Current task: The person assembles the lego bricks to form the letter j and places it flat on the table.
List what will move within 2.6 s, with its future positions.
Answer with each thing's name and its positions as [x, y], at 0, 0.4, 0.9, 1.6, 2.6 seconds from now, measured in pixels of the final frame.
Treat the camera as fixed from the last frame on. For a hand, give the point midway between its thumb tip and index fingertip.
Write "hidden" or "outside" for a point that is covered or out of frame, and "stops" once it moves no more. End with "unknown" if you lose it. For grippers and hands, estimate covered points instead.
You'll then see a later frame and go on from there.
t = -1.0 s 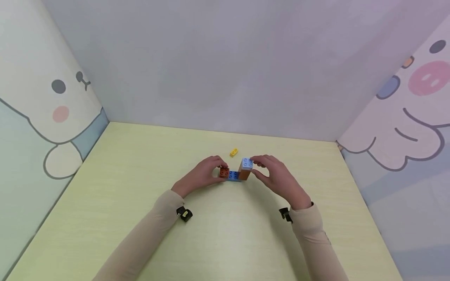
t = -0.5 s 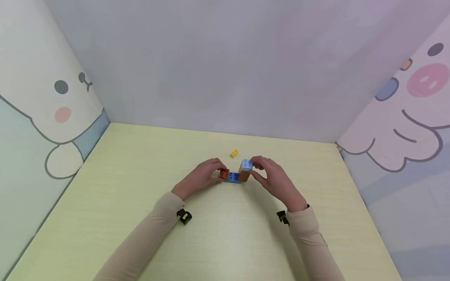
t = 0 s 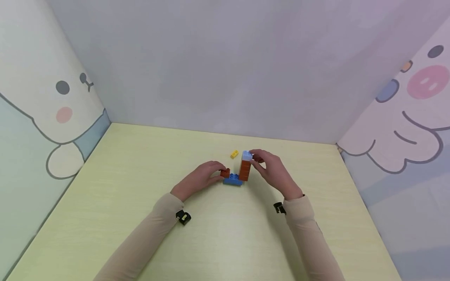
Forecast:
right hand: [250, 160] [247, 159] [244, 164] [245, 158] [239, 155]

